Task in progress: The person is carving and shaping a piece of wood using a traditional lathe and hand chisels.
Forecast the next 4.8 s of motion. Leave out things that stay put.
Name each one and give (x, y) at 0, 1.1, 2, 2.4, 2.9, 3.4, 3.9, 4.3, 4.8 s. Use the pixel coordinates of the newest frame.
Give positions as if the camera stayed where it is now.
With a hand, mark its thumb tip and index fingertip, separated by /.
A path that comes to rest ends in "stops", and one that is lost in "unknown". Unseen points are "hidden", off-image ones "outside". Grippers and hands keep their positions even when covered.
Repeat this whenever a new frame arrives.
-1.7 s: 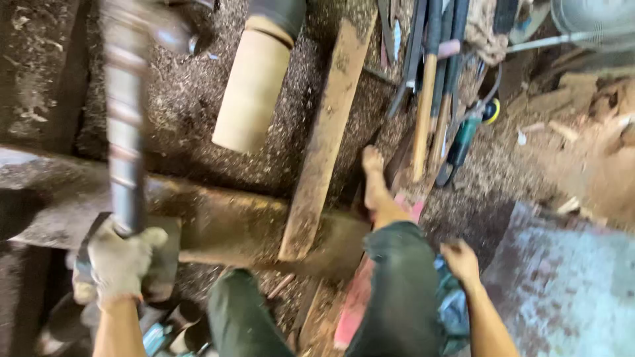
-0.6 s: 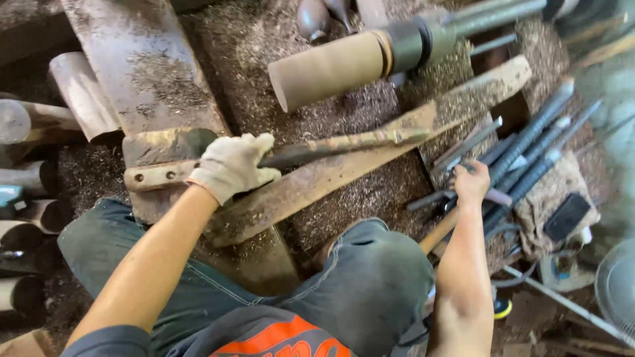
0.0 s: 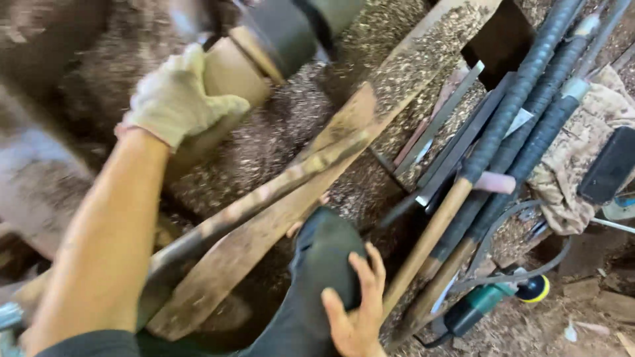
notched metal tool rest bar: (203, 236) (217, 165) (162, 219) (176, 226) (155, 221) (124, 227) stops
long chisel with black wrapped handle and metal collar: (549, 125) (549, 125) (577, 140) outside (310, 321) (259, 216) (242, 204) (238, 213) (229, 224)
left hand: (242, 103)/(191, 41) (158, 177)/(131, 138) (196, 217)/(175, 196) (200, 205)/(191, 191) (192, 221)/(173, 205) (260, 148)/(257, 125) (251, 149)/(236, 130) (254, 148)/(240, 123) (252, 154)/(246, 134)
right hand: (328, 292)/(355, 256) (451, 198)/(479, 191) (604, 192)/(584, 187) outside (374, 317)/(376, 240) (337, 252)/(328, 175) (341, 243)/(320, 177) (332, 258)/(317, 188) (303, 270)/(302, 204)

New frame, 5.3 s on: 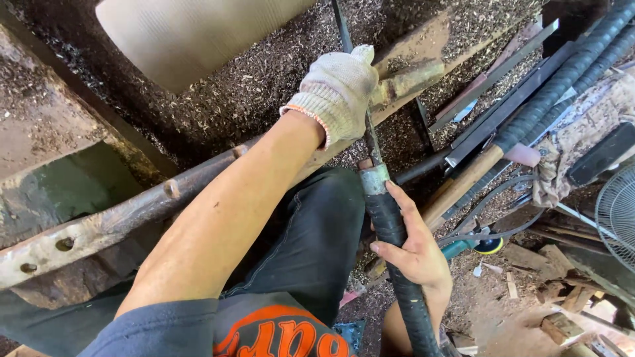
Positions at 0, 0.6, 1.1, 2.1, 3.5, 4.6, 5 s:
long chisel with black wrapped handle and metal collar: (383, 208) (419, 194) (451, 174) (418, 196) (436, 184) (431, 189) (413, 199)
left hand: (355, 119)/(357, 85) (362, 110)/(352, 92) (371, 100)/(357, 85) (369, 100)/(364, 78) (371, 97)/(359, 72) (377, 101)/(371, 74) (371, 107)/(369, 79)
right hand: (373, 250)/(387, 187) (421, 235)/(417, 168) (465, 217)/(447, 150) (416, 239)/(418, 174) (443, 225)/(435, 163) (432, 234)/(429, 171) (408, 241)/(413, 179)

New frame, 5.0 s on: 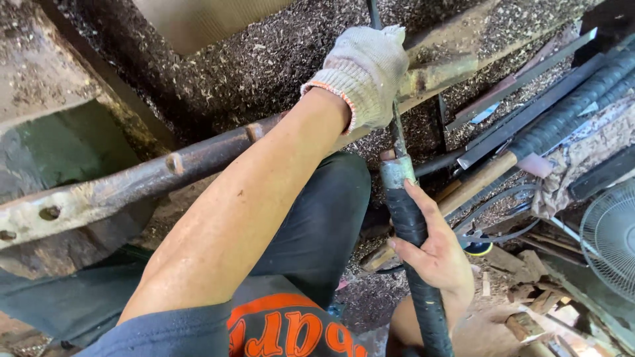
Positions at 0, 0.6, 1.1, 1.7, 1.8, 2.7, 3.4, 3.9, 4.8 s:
long chisel with black wrapped handle and metal collar: (404, 204) (392, 219) (425, 202) (424, 204) (419, 205) (396, 210) (440, 195) (440, 195) (393, 217)
left hand: (377, 105)/(379, 76) (378, 82)/(408, 45) (356, 103)/(359, 69) (363, 103)/(362, 60) (362, 103)/(359, 55) (370, 94)/(376, 58) (368, 99)/(362, 80) (370, 101)/(364, 81) (371, 97)/(375, 67)
right hand: (392, 245)/(407, 184) (376, 260)/(409, 193) (429, 246)/(419, 178) (422, 251)/(414, 190) (414, 251)/(411, 191) (383, 251)/(390, 193) (444, 239)/(430, 179) (444, 239)/(432, 180) (380, 261)/(391, 201)

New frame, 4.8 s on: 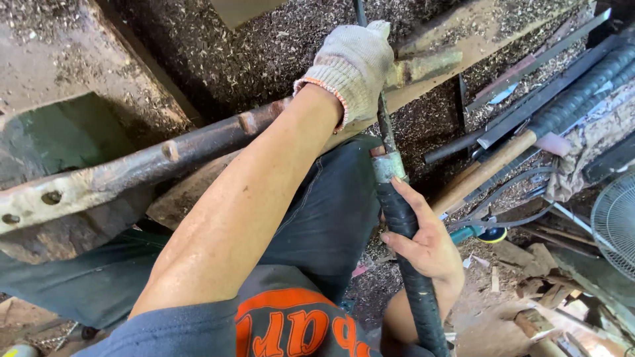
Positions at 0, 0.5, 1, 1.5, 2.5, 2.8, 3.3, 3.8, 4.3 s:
long chisel with black wrapped handle and metal collar: (396, 198) (400, 197) (445, 174) (451, 173) (392, 198) (414, 190) (440, 189) (419, 197) (403, 202)
left hand: (371, 79)/(374, 48) (368, 80)/(372, 57) (373, 76)/(368, 57) (381, 85)/(374, 63) (371, 99)/(383, 62) (376, 91)/(384, 50) (390, 90)/(380, 66) (385, 88)/(387, 49) (382, 80)/(391, 44)
right hand: (384, 242)/(394, 183) (390, 236)/(398, 179) (449, 216)/(436, 158) (457, 218)/(440, 160) (376, 236)/(392, 181) (403, 230)/(410, 172) (436, 234)/(431, 173) (408, 239)/(416, 182) (387, 245)/(400, 187)

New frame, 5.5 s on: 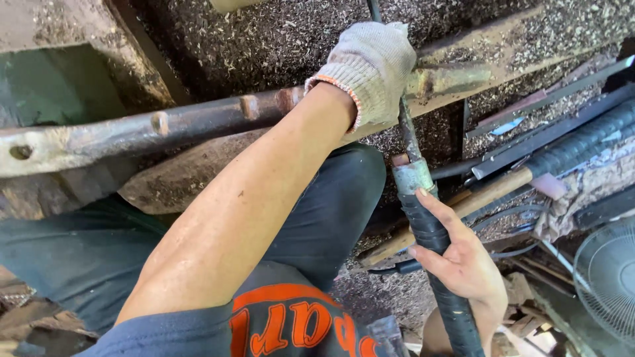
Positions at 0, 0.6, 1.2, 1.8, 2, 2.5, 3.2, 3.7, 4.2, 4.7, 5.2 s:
notched metal tool rest bar: (205, 117) (205, 117) (205, 117) (205, 117) (205, 117) (205, 117) (205, 117) (236, 88) (225, 111) stops
long chisel with black wrapped handle and metal collar: (424, 210) (375, 221) (404, 221) (424, 215) (419, 215) (397, 223) (385, 272) (411, 236) (417, 213) (421, 204) (396, 210)
left hand: (387, 100)/(386, 75) (374, 113)/(387, 76) (378, 104)/(383, 82) (386, 101)/(384, 78) (385, 102)/(382, 84) (385, 105)/(390, 81) (342, 14)/outside (232, 98)/(223, 88) (347, 96)/(387, 62) (351, 82)/(359, 62) (354, 78)/(364, 62)
right hand: (413, 253)/(421, 196) (351, 258)/(392, 197) (388, 260)/(414, 192) (417, 260)/(432, 187) (409, 261)/(425, 193) (379, 262)/(406, 200) (373, 314)/(406, 245) (397, 277)/(427, 197) (414, 266)/(418, 184) (423, 251)/(419, 170) (388, 260)/(396, 187)

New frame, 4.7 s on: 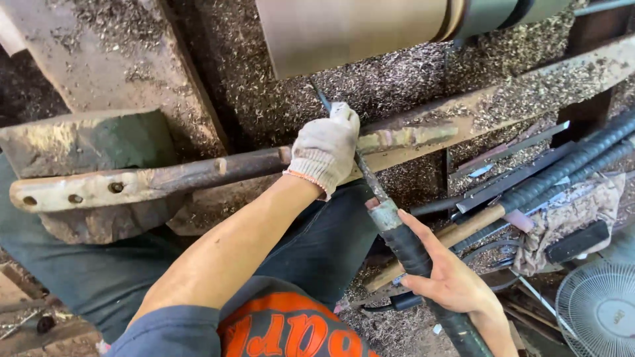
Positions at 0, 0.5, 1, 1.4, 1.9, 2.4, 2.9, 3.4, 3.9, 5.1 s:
long chisel with black wrapped handle and metal collar: (401, 241) (380, 246) (353, 250) (350, 250) (379, 243) (392, 245) (372, 249) (346, 253) (354, 252) (391, 248)
right hand: (404, 283)/(398, 212) (375, 290)/(381, 225) (339, 292)/(356, 230) (335, 290)/(355, 229) (376, 288)/(377, 220) (394, 287)/(389, 220) (365, 294)/(374, 229) (329, 295)/(353, 233) (340, 294)/(359, 230) (388, 292)/(393, 227)

